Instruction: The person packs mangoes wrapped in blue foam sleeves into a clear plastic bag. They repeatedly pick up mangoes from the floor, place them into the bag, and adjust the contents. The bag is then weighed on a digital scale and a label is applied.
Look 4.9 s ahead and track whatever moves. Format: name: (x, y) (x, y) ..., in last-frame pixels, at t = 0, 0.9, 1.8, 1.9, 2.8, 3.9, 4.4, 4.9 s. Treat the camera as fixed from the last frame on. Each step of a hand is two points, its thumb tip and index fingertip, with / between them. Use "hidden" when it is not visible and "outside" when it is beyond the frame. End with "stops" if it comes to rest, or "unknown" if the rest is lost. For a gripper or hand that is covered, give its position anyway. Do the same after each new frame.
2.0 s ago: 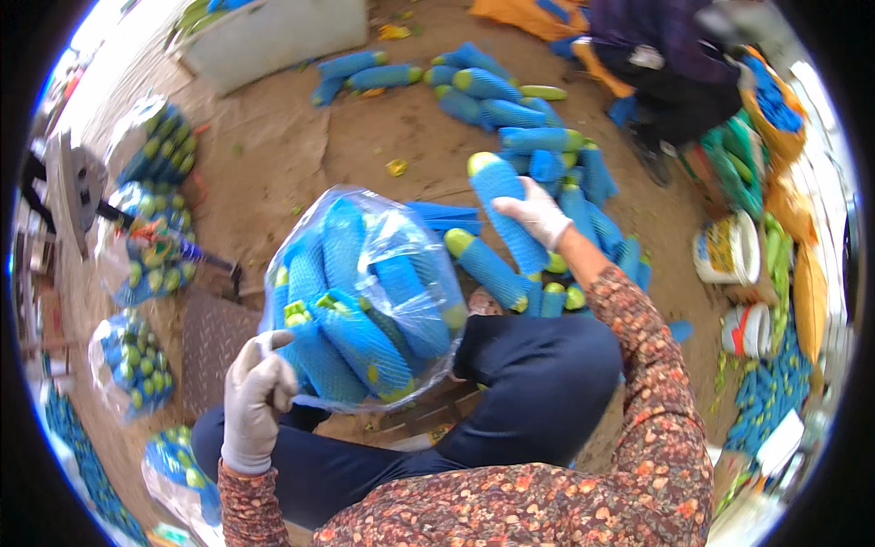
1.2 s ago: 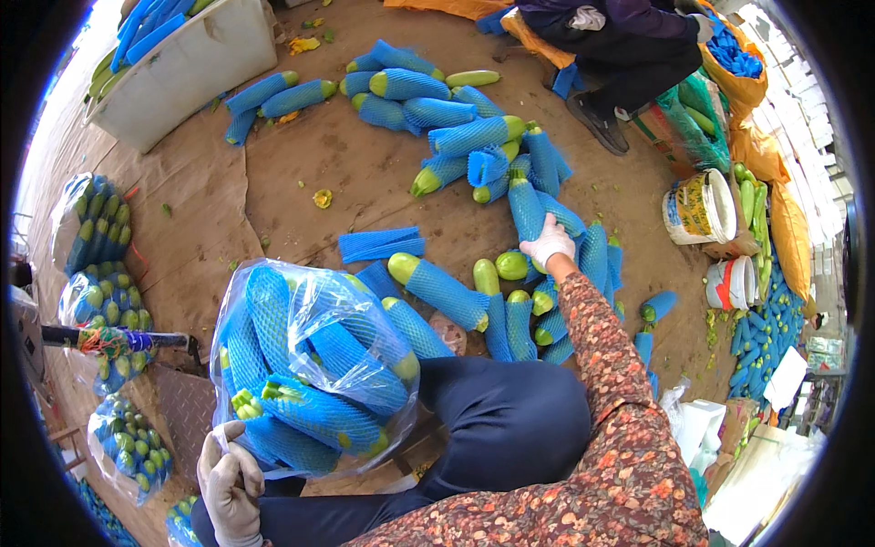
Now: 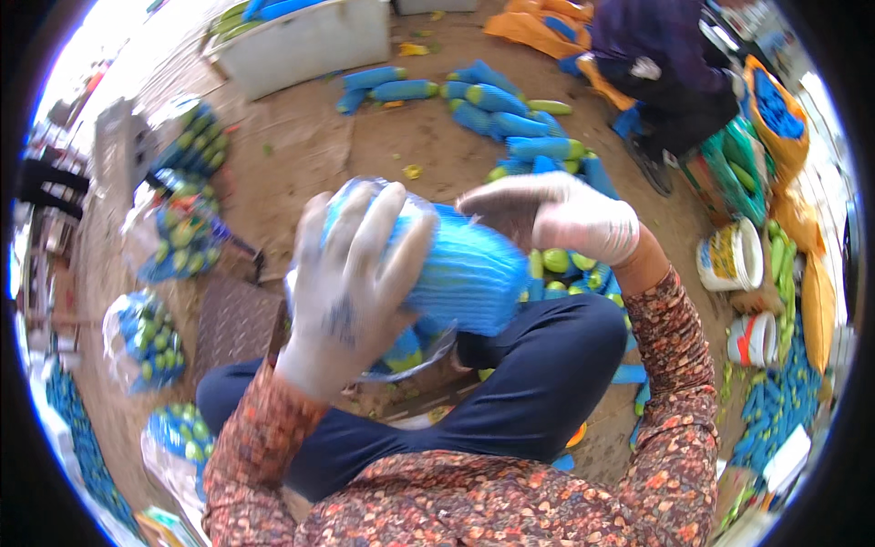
clear plastic bag of sleeved produce: (396, 335) (378, 287) (371, 283) (377, 277) (379, 275) (373, 283) (371, 284) (368, 290)
green fruit in blue foam sleeve: (431, 260) (300, 357) (334, 273) (331, 260) (317, 281) (298, 306) (312, 325) (312, 325)
large green fruit in blue foam sleeve: (491, 277) (491, 277) (491, 277) (491, 277) (539, 132) (408, 271) (393, 252) (389, 274)
left hand: (404, 287)/(419, 220) (279, 320)/(325, 307) (373, 282)/(354, 249) (369, 279)/(353, 246) (379, 281)/(360, 250) (386, 271)/(363, 236) (433, 301)/(409, 253) (372, 341)/(358, 314)
right hand: (525, 231)/(474, 211) (414, 261)/(413, 263) (409, 269)/(413, 240) (433, 248)/(430, 231) (517, 190)/(509, 129) (447, 271)/(447, 244) (434, 250)/(428, 254) (383, 290)/(385, 275)

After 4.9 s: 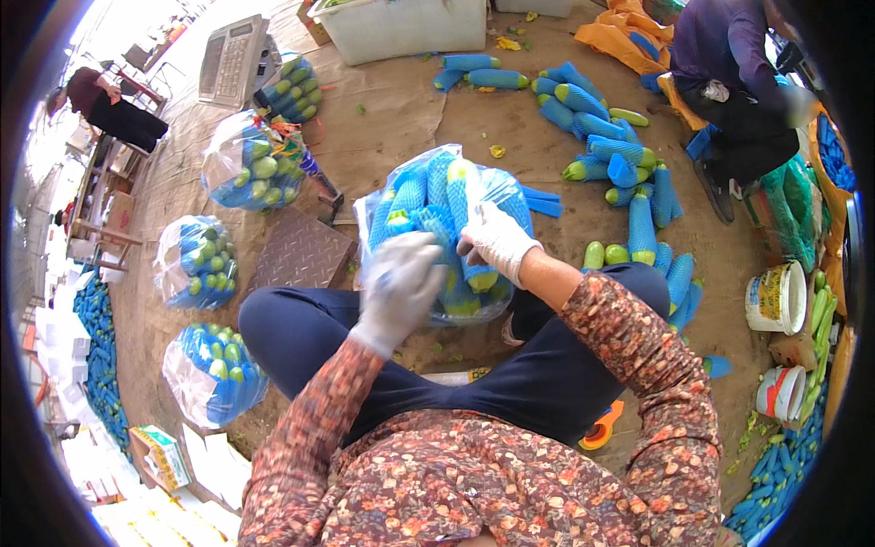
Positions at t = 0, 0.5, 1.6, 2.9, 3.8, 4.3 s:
clear plastic bag of sleeved produce: (444, 235) (456, 240) (440, 237) (246, 268) stops
left hand: (441, 275)/(434, 245) (443, 268)/(434, 264) (389, 264)/(392, 284) (181, 290)/(187, 294) (188, 325)/(160, 313) (173, 314)/(154, 269)
right hand: (460, 233)/(463, 222) (482, 267)/(484, 277) (516, 222)/(514, 228) (236, 270)/(248, 269) (246, 324)/(304, 285) (283, 344)/(327, 324)

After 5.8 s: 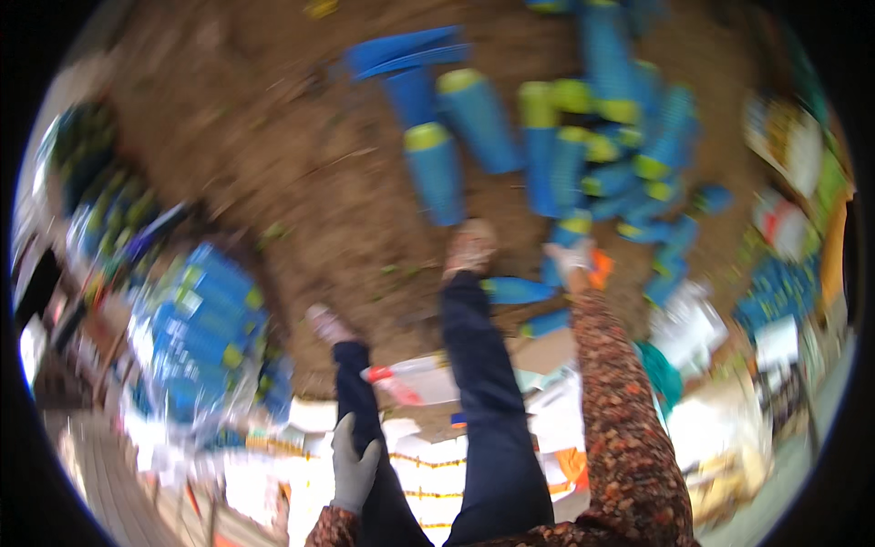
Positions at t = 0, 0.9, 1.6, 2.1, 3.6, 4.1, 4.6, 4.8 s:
green fruit in blue foam sleeve: (565, 246) (289, 457) (260, 475) (173, 397) stops
green fruit in loose blue foam sleeve: (203, 390) (203, 390) (203, 383) (198, 453) (231, 467) (244, 470) stops
small green fruit in blue foam sleeve: hidden hidden hidden hidden hidden hidden (167, 400) (181, 352)
left hand: (375, 446)/(351, 418) (252, 433)/(245, 421) (218, 379)/(204, 367) (210, 446)/(196, 435) (245, 476)/(226, 444) (191, 413)/(179, 411) (183, 403)/(172, 394) (188, 347)/(172, 332)
right hand: (549, 249)/(586, 239) (291, 480)/(310, 428) (260, 496)/(281, 447) (171, 393)/(168, 393) (268, 480)/(256, 446) (261, 483)/(266, 441) (245, 479)/(266, 443) (256, 481)/(271, 448)

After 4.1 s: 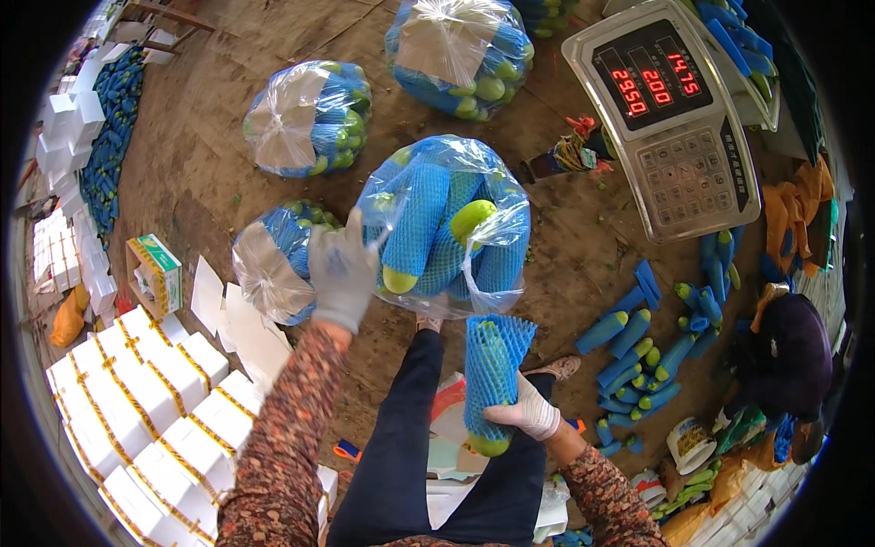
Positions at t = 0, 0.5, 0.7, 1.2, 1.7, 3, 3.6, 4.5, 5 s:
clear plastic bag of sleeved produce: (444, 226) (444, 226) (444, 226) (444, 226) (444, 226) (424, 218) (421, 213) (431, 212) (440, 217)
green fruit in loose blue foam sleeve: (492, 383) (482, 374) (483, 380) (497, 389) (525, 411) (405, 212) (407, 214) (384, 191) (384, 191)
small green fruit in blue foam sleeve: hidden (367, 190) (390, 180) (423, 147) (453, 250) hidden hidden hidden hidden
left hand: (367, 238)/(345, 212) (403, 232)/(411, 212) (404, 193)/(397, 158) (411, 155)/(403, 136) (409, 308)/(401, 241) (329, 198)/(341, 194) (348, 174)/(371, 167) (369, 234)/(334, 204) (430, 268)/(423, 285)
right hand: (486, 406)/(477, 369) (487, 393)/(462, 369) (486, 401)/(461, 377) (496, 411)/(473, 383) (533, 428)/(500, 406) (400, 189)/(422, 195) (401, 178)/(443, 190) (480, 281)/(553, 245) (490, 274)/(528, 241)

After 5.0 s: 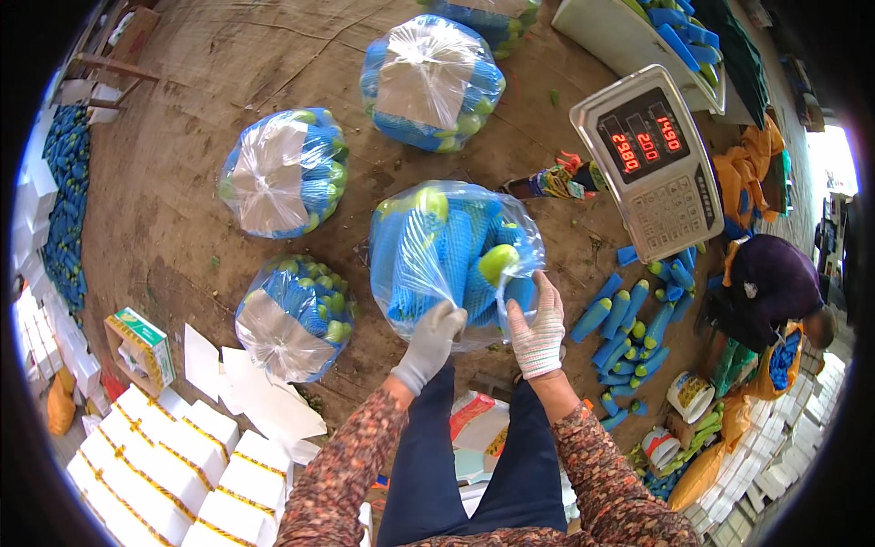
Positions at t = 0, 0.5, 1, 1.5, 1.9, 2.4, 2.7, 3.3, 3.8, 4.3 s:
clear plastic bag of sleeved produce: (455, 264) (450, 265) (444, 259) (443, 268) (498, 294) (576, 368) (569, 377) (573, 369) (561, 393) (561, 397)
green fruit in blue foam sleeve: (455, 260) (455, 260) (455, 260) (455, 260) (455, 260) (455, 260) (455, 260) (455, 260) (545, 357) (515, 340)
left hand: (462, 313)/(455, 328) (438, 318)/(421, 302) (398, 306)/(347, 266) (402, 301)/(403, 308) (441, 366)/(439, 366) (533, 410)/(529, 406) (545, 428)/(539, 427) (540, 422)/(544, 419) (545, 400)/(551, 397) (544, 406)/(556, 393)
right hand: (511, 307)/(539, 273) (485, 303)/(498, 268) (497, 319)/(548, 275) (477, 326)/(482, 315) (546, 345)/(537, 337) (599, 402)/(597, 395) (595, 417)/(591, 410) (584, 405)/(597, 394) (530, 402)/(529, 399) (547, 449)/(566, 439)

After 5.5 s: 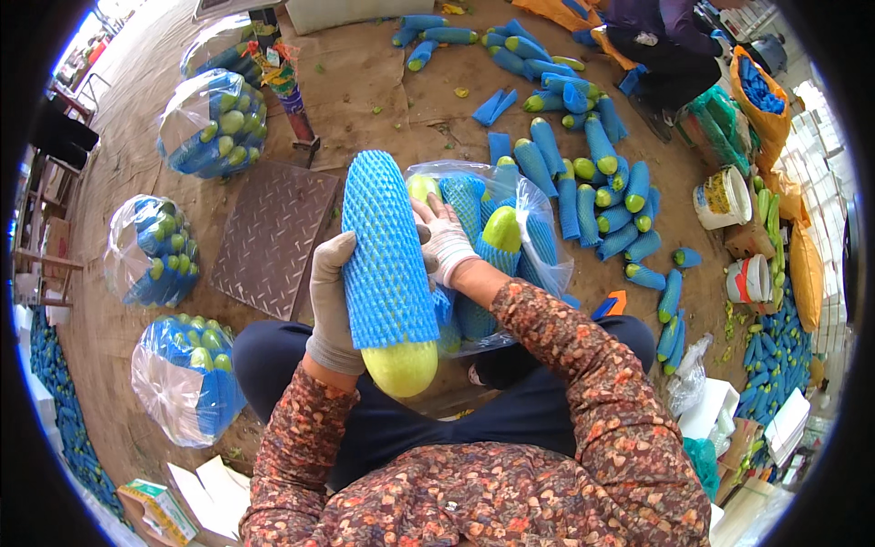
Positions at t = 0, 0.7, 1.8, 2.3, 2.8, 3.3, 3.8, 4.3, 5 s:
clear plastic bag of sleeved produce: (485, 257) (485, 257) (473, 265) (528, 283) (464, 269) (486, 265) (526, 269) (502, 270) (462, 264)
large green fruit in blue foam sleeve: (489, 267) (476, 291) stops
green fruit in blue foam sleeve: (388, 273) (376, 267) (502, 229) (456, 257) (439, 264) (447, 281) (486, 249) (506, 245) (506, 245)
left hand: (335, 228)/(406, 221) (336, 226)/(400, 215) (394, 226)/(418, 214) (458, 204)/(501, 218) (426, 223)/(462, 231) (459, 235)/(467, 248) (508, 235)/(480, 195) (473, 255)/(484, 221) (441, 277)/(416, 223)
right hand: (406, 240)/(406, 210) (450, 215)/(442, 204) (486, 231)/(517, 204) (515, 236)/(507, 171) (551, 230)/(553, 243) (578, 223)/(563, 198) (574, 222)/(561, 203) (530, 245)/(517, 227) (509, 240)/(502, 224)

